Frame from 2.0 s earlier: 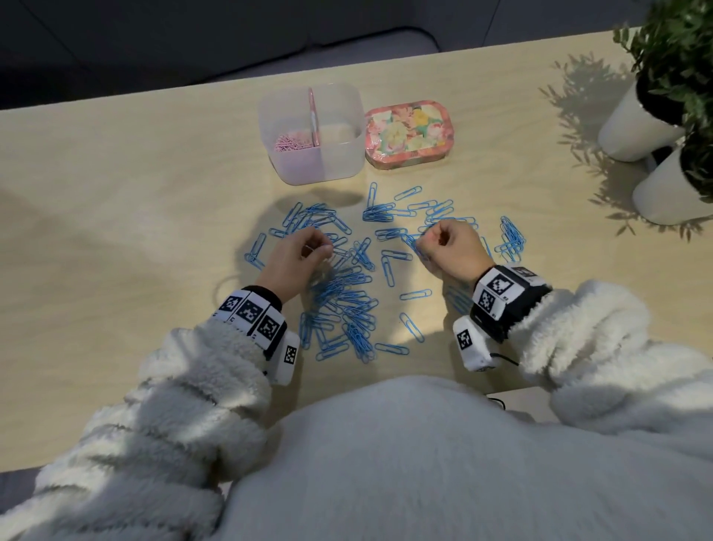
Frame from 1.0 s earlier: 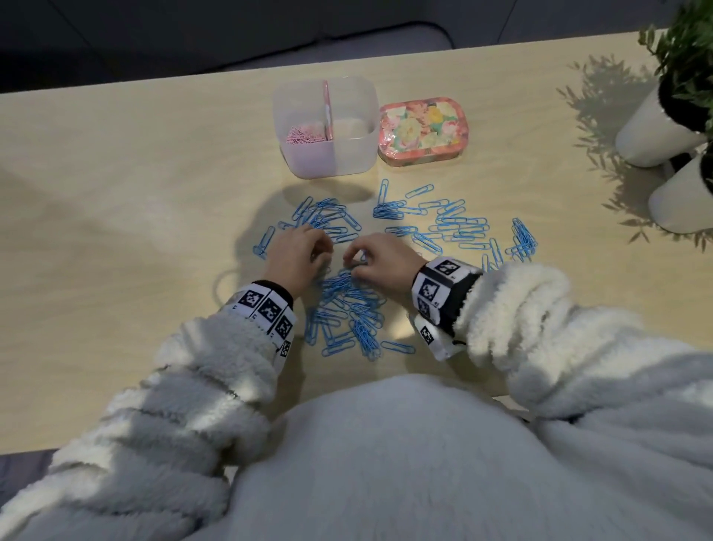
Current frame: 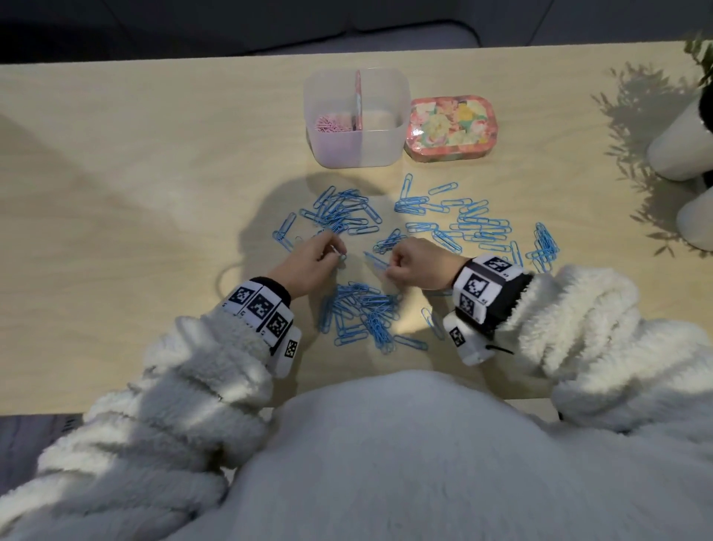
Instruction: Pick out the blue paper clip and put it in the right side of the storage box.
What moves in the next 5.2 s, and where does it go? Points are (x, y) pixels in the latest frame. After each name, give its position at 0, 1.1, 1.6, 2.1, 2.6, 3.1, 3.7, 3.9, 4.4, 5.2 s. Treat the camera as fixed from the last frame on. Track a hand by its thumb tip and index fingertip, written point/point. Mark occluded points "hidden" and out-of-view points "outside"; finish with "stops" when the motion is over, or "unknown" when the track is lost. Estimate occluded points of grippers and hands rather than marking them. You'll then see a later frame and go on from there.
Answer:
bunch of blue paper clips: hidden hidden hidden hidden hidden (400, 204) (391, 235) (400, 212) (385, 105) hidden
bunch of blue paper clips: hidden hidden hidden hidden hidden hidden (362, 250) (360, 238) (368, 145) hidden
left hand: (336, 254)/(344, 254) (342, 208)/(342, 202) (319, 253)/(324, 245) (287, 257)/(276, 231) (326, 255)/(324, 237) (351, 252)/(335, 223) (357, 248)/(359, 241) (353, 240)/(355, 235) (365, 151)/(370, 146) (379, 189)/(383, 185)
right hand: (387, 270)/(405, 283) (417, 287)/(416, 281) (389, 176)/(394, 178) (335, 84)/(320, 88) (351, 250)/(335, 235) (383, 218)/(402, 194) (406, 233)/(392, 231) (413, 200)/(404, 200) (397, 87)/(394, 85) (545, 222)/(549, 223)

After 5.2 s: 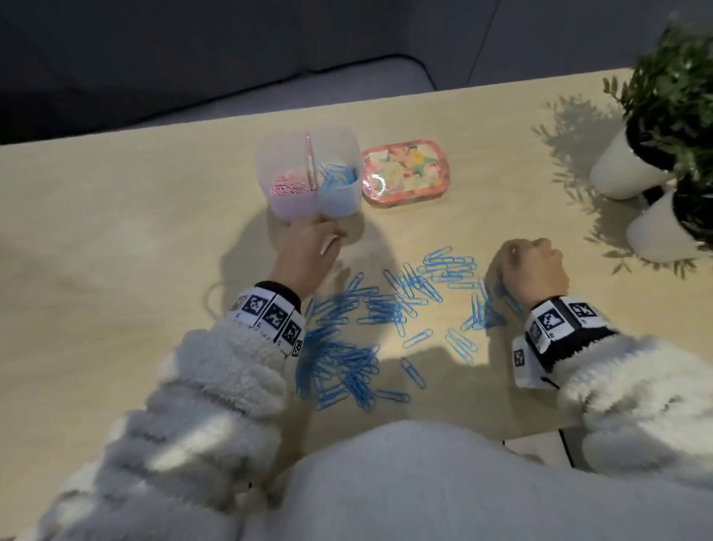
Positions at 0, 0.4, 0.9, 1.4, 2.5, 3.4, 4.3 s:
bunch of blue paper clips: hidden (390, 297) (384, 301) (376, 237) hidden hidden hidden
bunch of blue paper clips: hidden hidden hidden hidden (410, 301) (388, 301) (349, 133)
left hand: (341, 246)/(345, 240) (357, 305)/(362, 287) (358, 300)/(363, 289) (342, 287)/(343, 279) (353, 214)/(353, 201) (374, 320)/(385, 277) (346, 284)/(353, 277)
right hand: (506, 256)/(511, 255) (408, 283)/(402, 268) (389, 318)/(385, 283) (383, 247)/(385, 252) (481, 363)/(499, 290) (395, 316)/(390, 279) (340, 143)/(354, 144)

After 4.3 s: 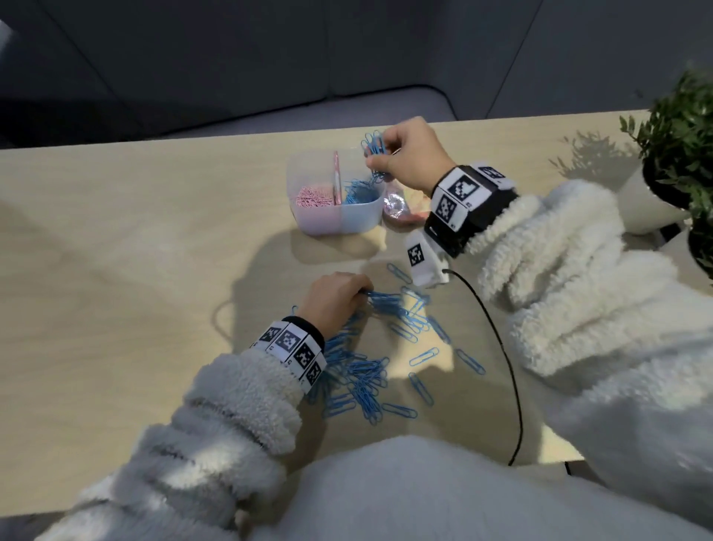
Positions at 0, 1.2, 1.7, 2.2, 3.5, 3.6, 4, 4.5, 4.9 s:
bunch of blue paper clips: hidden (404, 310) (412, 316) (407, 306) (351, 202) (356, 184) hidden hidden hidden
left hand: (362, 296)/(368, 290) (388, 227)/(394, 224) (396, 330)/(403, 289) (393, 304)/(397, 294) (347, 210)/(348, 199) (348, 191)/(348, 179) (359, 189)/(360, 184) (359, 298)/(342, 262) (330, 309)/(330, 279)
right hand: (367, 163)/(380, 164) (471, 378)/(483, 348) (420, 373)/(435, 303) (411, 314)/(412, 299) (372, 170)/(360, 179) (378, 174)/(367, 185) (443, 258)/(439, 260) (418, 327)/(417, 299) (395, 324)/(409, 290)

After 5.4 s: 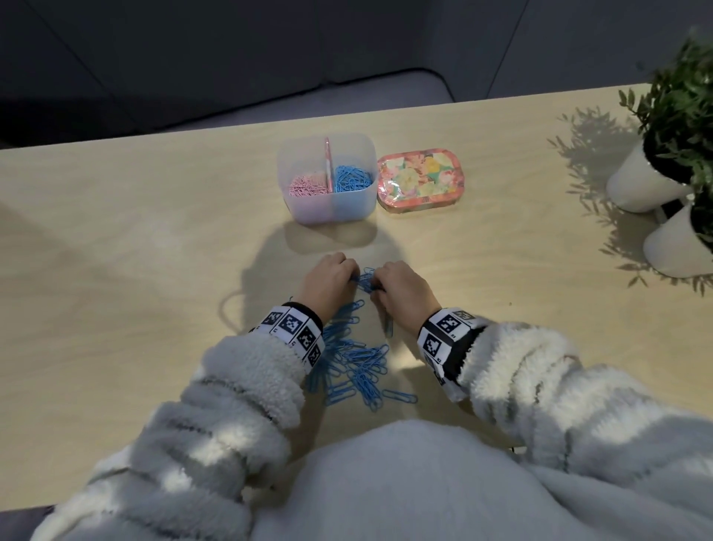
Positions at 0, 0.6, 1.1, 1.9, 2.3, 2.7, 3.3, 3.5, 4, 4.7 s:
bunch of blue paper clips: (367, 281) (370, 207) hidden hidden hidden hidden hidden hidden hidden hidden
bunch of blue paper clips: hidden hidden (347, 362) (347, 362) (347, 354) (349, 331) (349, 314) (374, 284) (362, 159) hidden
bunch of blue paper clips: hidden hidden hidden hidden hidden hidden hidden (336, 316) (333, 272) (360, 173)
left hand: (348, 282)/(351, 278) (335, 286)/(341, 279) (347, 232)/(350, 229) (341, 285)/(340, 268) (348, 382)/(320, 322) (332, 379)/(314, 310) (333, 325)/(334, 312) (326, 321)/(329, 311) (326, 279)/(328, 267) (352, 176)/(350, 169)
right hand: (377, 289)/(376, 284) (378, 214)/(378, 211) (379, 164)/(375, 165) (401, 339)/(406, 310) (381, 397)/(382, 314) (361, 347)/(379, 284) (376, 307)/(365, 305) (386, 286)/(375, 284) (370, 181)/(373, 181) (426, 264)/(420, 269)

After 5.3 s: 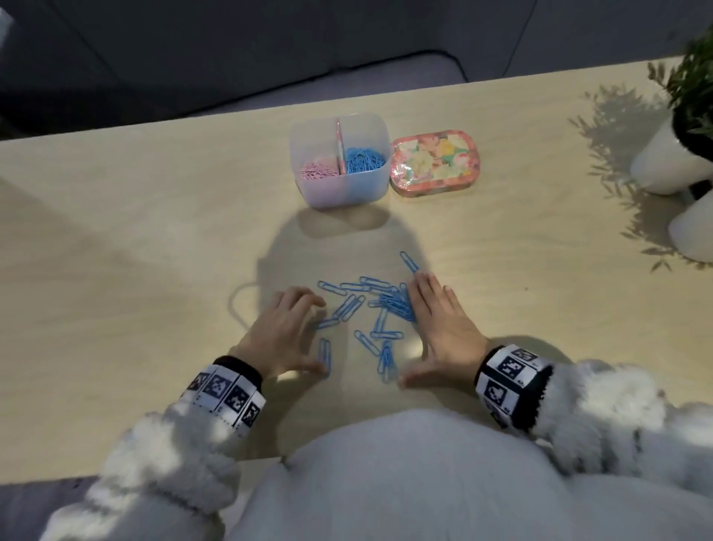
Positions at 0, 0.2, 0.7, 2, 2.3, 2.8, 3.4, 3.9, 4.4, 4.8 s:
bunch of blue paper clips: (387, 305) (369, 308) (373, 294) (374, 135) hidden hidden hidden hidden hidden hidden
bunch of blue paper clips: hidden hidden hidden (411, 295) (411, 295) (411, 295) (376, 284) (369, 274) (372, 273) (383, 177)
left hand: (330, 376)/(320, 310) (359, 340)/(340, 288) (356, 325)/(353, 257) (356, 237)/(354, 234) (353, 160)/(345, 158) (351, 207)/(354, 199) (346, 297)/(346, 280) (363, 288)/(356, 270) (354, 283)/(352, 277) (356, 278)/(355, 271)
right hand: (394, 383)/(411, 278) (369, 351)/(392, 267) (375, 324)/(384, 246) (376, 147)/(382, 138) (383, 136)/(377, 131) (425, 265)/(425, 234) (391, 288)/(390, 243) (373, 292)/(368, 262) (388, 269)/(379, 268) (387, 188)/(388, 181)

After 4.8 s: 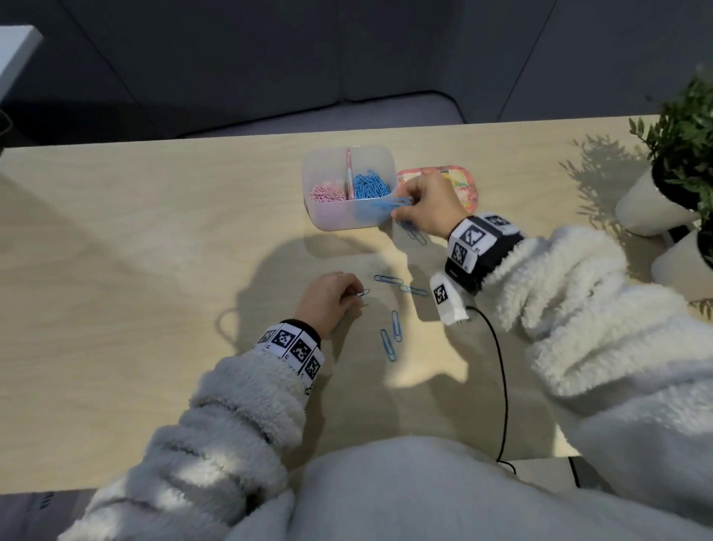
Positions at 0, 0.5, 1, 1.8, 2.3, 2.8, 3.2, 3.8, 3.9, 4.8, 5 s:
bunch of blue paper clips: hidden (334, 319) (334, 319) (344, 311) (338, 299) (314, 305) (335, 326) hidden hidden hidden hidden
bunch of blue paper clips: hidden hidden hidden (389, 323) (392, 319) (459, 287) (444, 303) (420, 328) (419, 330) (388, 150) hidden
left hand: (358, 298)/(358, 291) (364, 208)/(366, 206) (381, 168)/(378, 186) (334, 321)/(338, 312) (328, 303)/(335, 289) (320, 306)/(312, 322) (336, 328)/(327, 325) (383, 297)/(377, 294) (391, 279)/(385, 275) (371, 284)/(369, 278) (374, 292)/(376, 288)
right hand: (393, 214)/(394, 208) (389, 165)/(382, 162) (423, 276)/(421, 273) (406, 324)/(399, 324) (407, 317)/(399, 313) (467, 285)/(456, 277) (464, 298)/(461, 308) (437, 328)/(431, 330) (438, 327)/(432, 329) (395, 166)/(385, 171) (382, 168)/(378, 177)

